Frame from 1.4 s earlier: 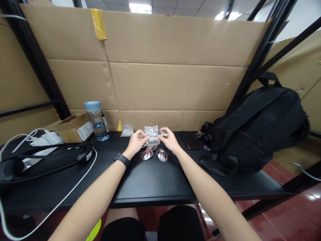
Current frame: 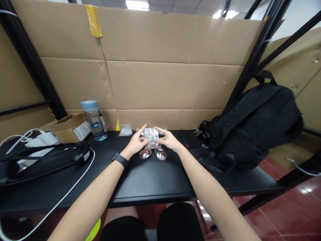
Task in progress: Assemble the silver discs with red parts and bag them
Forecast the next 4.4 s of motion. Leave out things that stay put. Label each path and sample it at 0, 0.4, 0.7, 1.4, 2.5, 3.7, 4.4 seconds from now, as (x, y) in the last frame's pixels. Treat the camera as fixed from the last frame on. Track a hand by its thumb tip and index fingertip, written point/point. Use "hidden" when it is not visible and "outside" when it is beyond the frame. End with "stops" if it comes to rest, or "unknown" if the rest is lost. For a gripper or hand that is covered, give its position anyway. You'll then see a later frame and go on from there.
small clear plastic bag: (151, 135) (152, 132) (149, 131) (126, 128) stops
small clear plastic bag: hidden hidden hidden (162, 132) (162, 134) (154, 139) (152, 134)
silver disc with red part: hidden hidden hidden (162, 132) (162, 135) (154, 142) (152, 148)
left hand: (150, 140)/(146, 126) (154, 148)/(154, 137) (150, 140)/(155, 139) (132, 136)/(133, 134) (147, 137)/(149, 137) (151, 140)/(153, 139) (148, 133)/(148, 131)
right hand: (156, 142)/(154, 128) (157, 140)/(154, 126) (157, 139)/(153, 126) (155, 139)/(153, 137) (164, 137)/(161, 135) (155, 135)/(155, 137) (157, 133)/(160, 125)

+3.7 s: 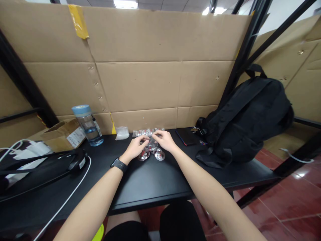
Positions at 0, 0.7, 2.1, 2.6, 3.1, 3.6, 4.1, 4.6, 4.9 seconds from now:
small clear plastic bag: (151, 141) (149, 135) (149, 138) (151, 133) (153, 135) (123, 126) (122, 132) stops
silver disc with red part: (152, 143) (150, 149) stops
left hand: (149, 141)/(150, 140) (144, 134)/(145, 133) (149, 141)/(150, 135) (148, 141)/(147, 133) (148, 146)/(150, 140) (123, 133)/(126, 132) (128, 140)/(128, 137) (128, 142)/(124, 134) (130, 140)/(129, 135)
right hand: (152, 136)/(153, 138) (153, 134)/(157, 126) (154, 141)/(149, 135) (155, 140)/(156, 126) (155, 139)/(157, 131) (160, 137)/(159, 132) (158, 138)/(157, 135) (161, 136)/(161, 135) (163, 138)/(162, 135)

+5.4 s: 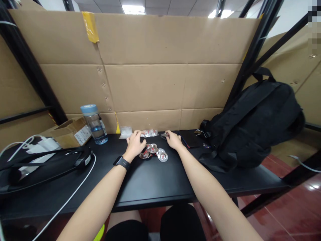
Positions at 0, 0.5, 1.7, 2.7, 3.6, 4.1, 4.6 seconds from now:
small clear plastic bag: (165, 135) (166, 146) (167, 138) (156, 142) (154, 145) (153, 134) (154, 136)
silver disc with red part: (165, 135) (166, 147) (167, 139) (157, 143) (157, 165) stops
left hand: (144, 141)/(145, 135) (145, 141)/(147, 137) (146, 143)/(149, 140) (153, 148)/(154, 142) (153, 142)/(153, 144) (150, 139)/(150, 136) (152, 143)/(154, 141)
right hand: (168, 138)/(165, 134) (163, 143)/(162, 141) (167, 135)/(169, 137) (156, 137)/(158, 138) (157, 135)/(158, 134) (156, 140)/(158, 132) (155, 139)/(160, 139)

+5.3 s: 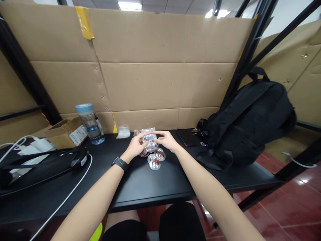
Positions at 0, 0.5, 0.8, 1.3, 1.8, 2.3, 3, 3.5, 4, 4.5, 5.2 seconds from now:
small clear plastic bag: (150, 137) (150, 136) (149, 134) (150, 132) (140, 129) (124, 131) stops
small clear plastic bag: (151, 132) (151, 132) (151, 132) (151, 132) (151, 132) (151, 132) (151, 132) (151, 132) (151, 132) (158, 133) (164, 135)
silver disc with red part: (151, 132) (151, 132) (151, 132) (151, 132) (151, 132) (151, 132) (151, 132) (151, 132) (151, 132) (158, 133) (159, 134)
left hand: (148, 143)/(151, 134) (148, 145)/(147, 127) (145, 141)/(146, 128) (152, 147)/(156, 139) (139, 136)/(143, 134) (130, 138)/(128, 135) (130, 138)/(128, 134) (129, 136)/(127, 131) (130, 136)/(127, 130) (130, 137)/(128, 132) (130, 137)/(129, 132)
right hand: (154, 142)/(151, 134) (154, 144)/(151, 131) (154, 140)/(152, 129) (157, 131)/(152, 127) (159, 129)/(154, 127) (161, 128)/(156, 129) (151, 137)/(148, 137) (149, 137)/(148, 137) (151, 137)/(151, 135) (161, 139)/(158, 133) (167, 138)/(166, 134)

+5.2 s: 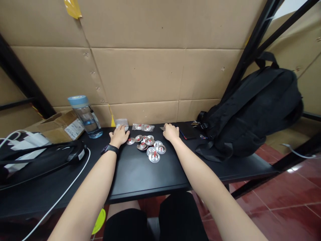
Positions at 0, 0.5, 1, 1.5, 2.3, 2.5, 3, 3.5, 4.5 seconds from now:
small clear plastic bag: (164, 128) (158, 127) (149, 131) (156, 141) (157, 142) (155, 140) (150, 133) (146, 131) (148, 131)
silver disc with red part: (157, 127) (158, 127) (150, 132) (156, 142) (157, 144) (156, 141) (149, 137) (148, 143) (148, 143)
left hand: (129, 131)/(127, 126) (130, 129)/(131, 128) (147, 134)/(147, 130) (149, 141)/(149, 137) (150, 140)/(151, 136) (150, 138)/(151, 134) (146, 131)/(145, 127) (144, 128)/(141, 124) (145, 130)/(141, 128)
right hand: (166, 131)/(165, 127) (159, 126)/(160, 127) (149, 133)/(152, 130) (151, 130)/(154, 130) (158, 139)/(156, 136) (156, 135)/(155, 131) (155, 129)/(155, 125) (150, 137)/(150, 135) (151, 130)/(153, 127)

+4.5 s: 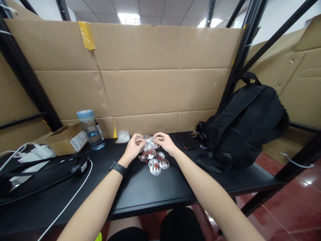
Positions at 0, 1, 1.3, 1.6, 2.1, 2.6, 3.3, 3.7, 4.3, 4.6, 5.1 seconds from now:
small clear plastic bag: (149, 142) (149, 143) (147, 139) (150, 139) (151, 137) (150, 137) (124, 130) (124, 135) stops
clear bag holding a silver disc: (148, 138) (148, 138) (148, 138) (148, 138) (148, 138) (148, 138) (148, 138) (148, 138) (149, 138) (157, 140) (159, 139)
left hand: (147, 141)/(143, 139) (148, 144)/(149, 139) (149, 147)/(143, 129) (142, 142)/(139, 135) (147, 147)/(151, 143) (150, 147)/(153, 147) (125, 135)/(129, 133) (128, 142)/(130, 140) (131, 141)/(130, 140) (135, 140)/(135, 139) (147, 144)/(148, 142)
right hand: (152, 141)/(154, 138) (152, 143)/(150, 140) (152, 147)/(148, 140) (153, 144)/(151, 137) (152, 144)/(152, 131) (154, 139)/(154, 130) (156, 137)/(155, 130) (154, 140)/(153, 133) (150, 143)/(149, 146) (158, 142)/(159, 139) (161, 141)/(160, 140)

